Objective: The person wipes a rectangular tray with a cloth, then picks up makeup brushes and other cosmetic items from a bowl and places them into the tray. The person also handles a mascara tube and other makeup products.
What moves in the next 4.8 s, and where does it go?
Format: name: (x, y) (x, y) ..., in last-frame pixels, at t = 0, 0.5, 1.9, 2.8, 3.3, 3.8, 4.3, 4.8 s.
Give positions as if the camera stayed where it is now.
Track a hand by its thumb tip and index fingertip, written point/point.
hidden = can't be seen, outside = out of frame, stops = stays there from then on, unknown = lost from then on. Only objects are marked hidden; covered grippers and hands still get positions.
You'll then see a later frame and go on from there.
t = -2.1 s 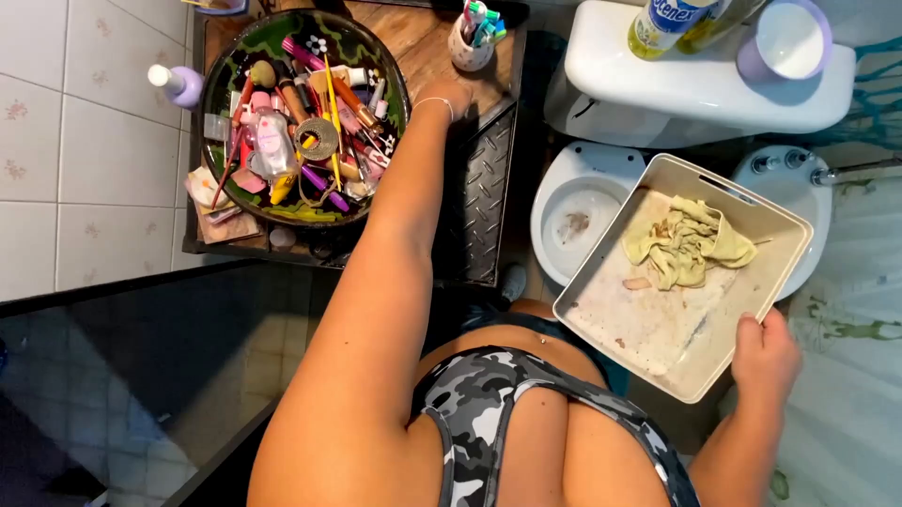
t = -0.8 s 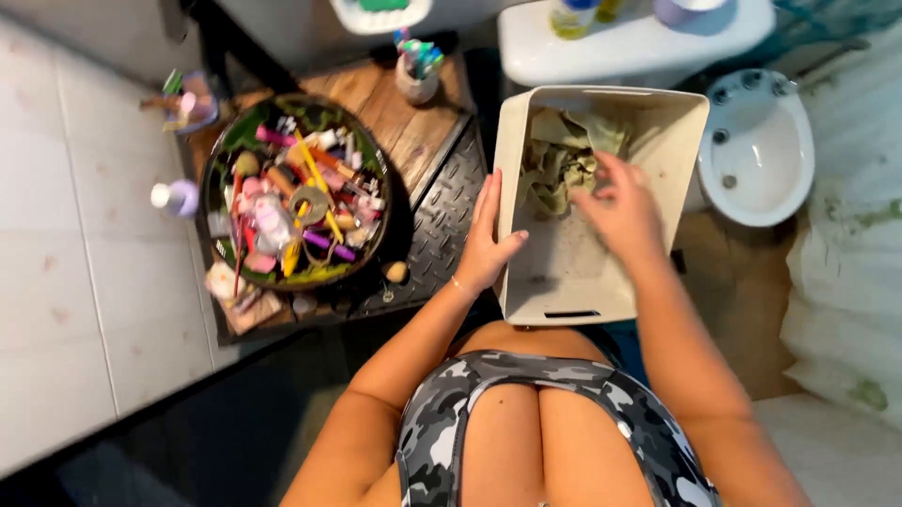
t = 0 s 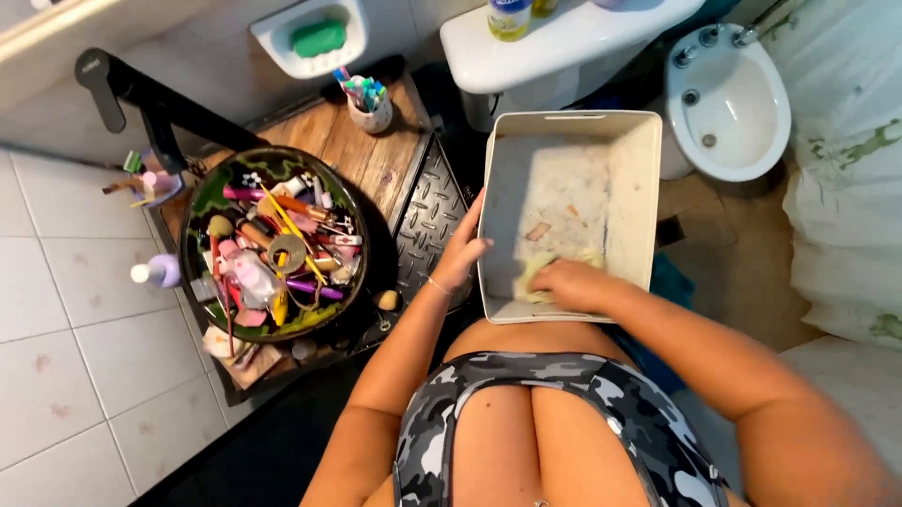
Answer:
beige rectangular plastic tray: (569, 215) (588, 207) (594, 214) (606, 215) (604, 219) (596, 218) (584, 218) (577, 215)
pale yellow cleaning cloth: (550, 273) (563, 168) (569, 168) (547, 236) (566, 190) (616, 191) (559, 259) (556, 248)
small pinkish scrap: (537, 231) (550, 224) (556, 231) (560, 231) (563, 232) (558, 232) hidden hidden
left hand: (490, 242)/(486, 187) (504, 231)/(503, 174) (510, 237)/(514, 179) (514, 233)/(521, 172) (519, 239)/(523, 177) (509, 240)/(516, 183) (501, 243)/(505, 187) (492, 244)/(496, 189)
right hand: (553, 289)/(531, 292) (567, 166)/(575, 130) (562, 179)/(563, 181) (543, 230)/(550, 225) (568, 149)/(576, 146) (628, 171)/(632, 162) (564, 270)/(534, 268) (549, 269)/(540, 269)

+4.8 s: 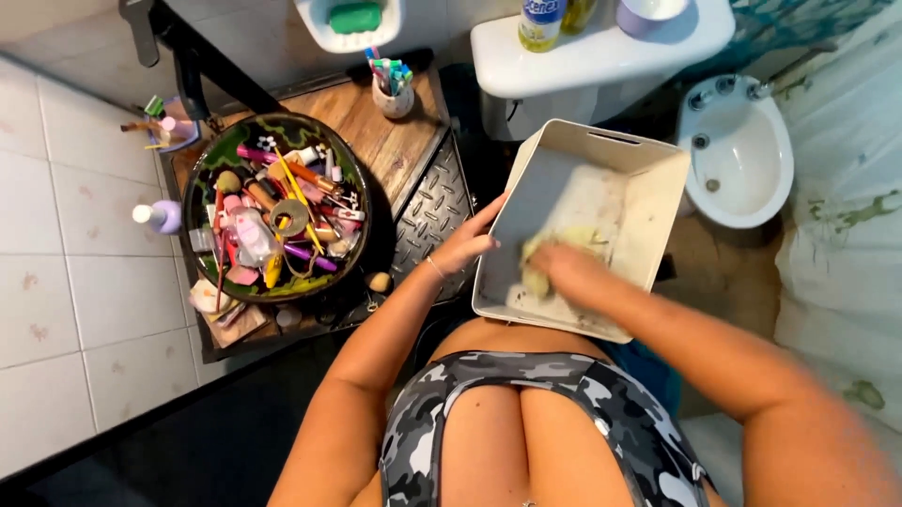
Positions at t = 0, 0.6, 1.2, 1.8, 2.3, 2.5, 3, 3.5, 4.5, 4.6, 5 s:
beige rectangular plastic tray: (581, 230) (525, 208) (467, 214) (479, 204) (469, 213) (466, 215) (465, 217) (474, 216) (463, 213) stops
pale yellow cleaning cloth: (555, 261) (531, 168) (459, 241) (497, 243) (460, 216) (457, 215) (456, 204) (491, 259) (451, 256) (445, 260) (482, 258)
small pinkish scrap: hidden (494, 227) (474, 230) (459, 232) hidden hidden hidden (452, 243) (447, 239) stops
left hand: (495, 243)/(509, 192) (446, 241)/(442, 185) (412, 240)/(401, 201) (416, 235)/(407, 202) (413, 239)/(403, 203) (412, 240)/(401, 204) (414, 243)/(404, 206) (413, 242)/(407, 209) (414, 240)/(402, 203) (413, 237)/(401, 201) (410, 233)/(401, 198)
right hand: (545, 279)/(536, 278) (538, 168)/(530, 140) (425, 281)/(424, 282) (501, 281)/(499, 285) (481, 181)/(462, 169) (477, 195)/(459, 181) (435, 225)/(418, 195) (509, 284)/(482, 288) (432, 286)/(423, 286) (428, 294)/(414, 291) (491, 288)/(467, 296)

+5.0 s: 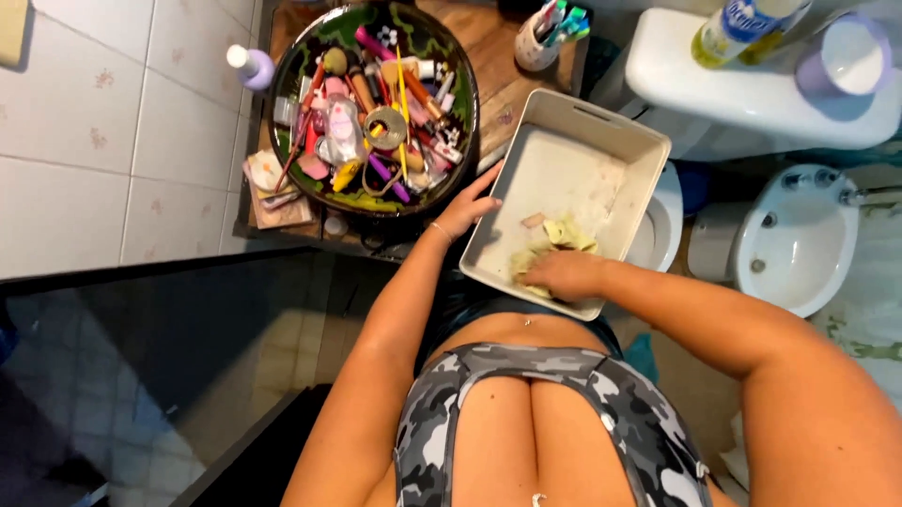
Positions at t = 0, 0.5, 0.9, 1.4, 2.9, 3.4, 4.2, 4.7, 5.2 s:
beige rectangular plastic tray: (565, 204) (562, 207) (561, 206) (564, 204) (565, 213) (568, 205) (568, 204) (647, 230) outside
pale yellow cleaning cloth: (551, 253) (546, 198) (569, 205) (570, 189) (539, 282) (547, 227) (500, 253) (590, 285) (803, 321)
small pinkish scrap: (533, 220) (531, 221) (529, 222) (531, 222) (531, 223) (532, 222) (534, 221) (599, 227) hidden
left hand: (503, 202)/(506, 162) (498, 204)/(503, 165) (492, 202)/(499, 165) (494, 200)/(502, 165) (501, 208)/(511, 169) (504, 203)/(509, 165) (505, 201)/(508, 164) (575, 225)/(587, 166) (835, 276)/outside
right hand: (548, 286)/(519, 283) (544, 164)/(537, 143) (592, 177)/(598, 174) (593, 162)/(579, 138) (558, 279)/(557, 276) (564, 221)/(560, 208) (505, 268)/(489, 262) (589, 298)/(586, 297) (820, 269)/(840, 242)

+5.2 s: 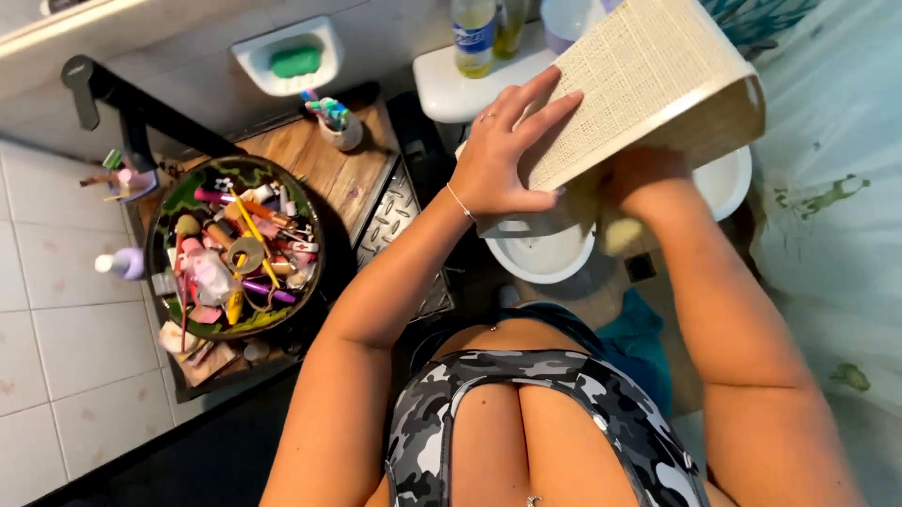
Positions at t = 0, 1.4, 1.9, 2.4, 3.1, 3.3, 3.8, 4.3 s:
beige rectangular plastic tray: (627, 110) (650, 59) (595, 51) (549, 72) (421, 215) (414, 239) (403, 246) (382, 253)
pale yellow cleaning cloth: (620, 228) (587, 216) (593, 185) (592, 182) (590, 166) (572, 168) (411, 230) (395, 256)
small pinkish scrap: hidden hidden hidden hidden (400, 239) (404, 262) (396, 269) hidden
left hand: (559, 192)/(575, 100) (602, 167)/(602, 70) (547, 151)/(516, 62) (508, 160)/(474, 86) (363, 261)/(340, 230) (354, 278)/(347, 252) (349, 274)/(344, 254) (328, 264)/(304, 224)
right hand: (598, 183)/(609, 153) (597, 208)/(590, 202) (614, 174)/(607, 163) (626, 161)/(615, 147) (649, 152)/(637, 132) (622, 148)/(603, 130) (437, 159)/(417, 146) (412, 280)/(387, 249)

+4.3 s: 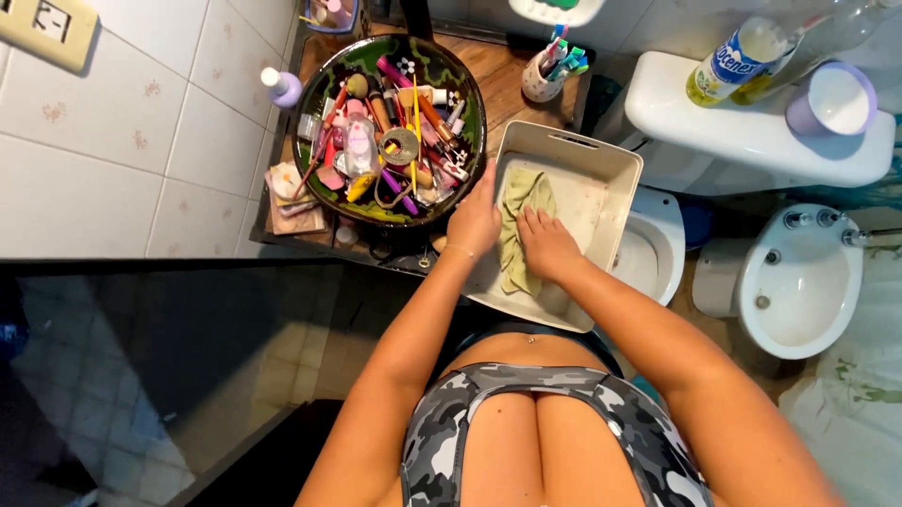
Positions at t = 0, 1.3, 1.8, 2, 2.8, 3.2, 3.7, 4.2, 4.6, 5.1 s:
beige rectangular plastic tray: (551, 227) (565, 221) (572, 228) (565, 229) (552, 239) (552, 233) (552, 227) (553, 234) (548, 228) (546, 224)
pale yellow cleaning cloth: (523, 228) (584, 204) (571, 211) (551, 199) (574, 241) (544, 299) (583, 224) (542, 292) (580, 229) (575, 214)
small pinkish scrap: hidden (541, 233) (545, 241) (531, 239) (513, 248) (514, 245) stops
left hand: (493, 207)/(494, 157) (489, 204)/(519, 157) (506, 212)/(517, 162) (496, 213)/(514, 164) (476, 219)/(505, 174) (479, 217)/(506, 173) (477, 213)/(505, 174) (484, 210)/(516, 179) (476, 212)/(507, 173) (476, 208)/(504, 172)
right hand: (526, 258)/(519, 217) (616, 187)/(618, 196) (591, 205)/(596, 205) (572, 198)/(570, 177) (572, 254)/(581, 256) (526, 318)/(531, 319) (595, 219)/(595, 215) (530, 319)/(530, 314) (592, 211)/(596, 211) (581, 199)/(586, 195)

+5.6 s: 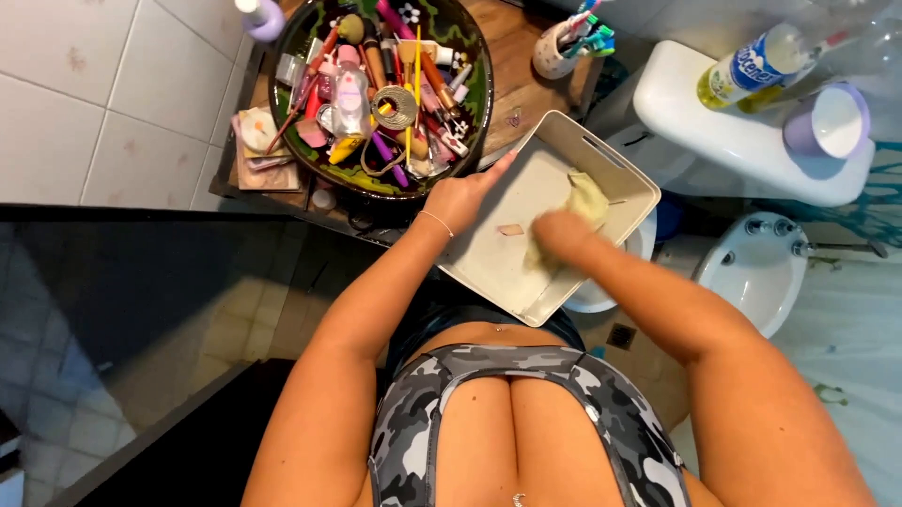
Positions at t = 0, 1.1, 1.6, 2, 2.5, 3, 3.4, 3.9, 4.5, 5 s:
beige rectangular plastic tray: (547, 217) (548, 208) (550, 209) (551, 208) (553, 211) (555, 210) (555, 208) (560, 208) stops
pale yellow cleaning cloth: (575, 214) (583, 192) (585, 195) (584, 191) (585, 195) (589, 192) (586, 194) (593, 193) (611, 194) (605, 192)
small pinkish scrap: (510, 230) (506, 224) (507, 225) (508, 225) (510, 227) (515, 221) (559, 220) (634, 219) hidden hidden
left hand: (474, 191)/(512, 154) (476, 188)/(506, 147) (478, 186)/(507, 146) (481, 184)/(509, 146) (482, 187)/(511, 150) (484, 187)/(511, 150) (483, 187)/(509, 148) (485, 189)/(511, 144) (493, 197)/(517, 142) (479, 197)/(511, 140)
right hand: (544, 250)/(546, 240) (531, 238)/(520, 216) (530, 238)/(527, 234) (527, 233)/(526, 218) (534, 235)/(536, 230) (528, 219)/(529, 216) (511, 252)/(517, 241) (642, 215)/(641, 214) (719, 262)/(725, 273) (741, 232)/(746, 230)

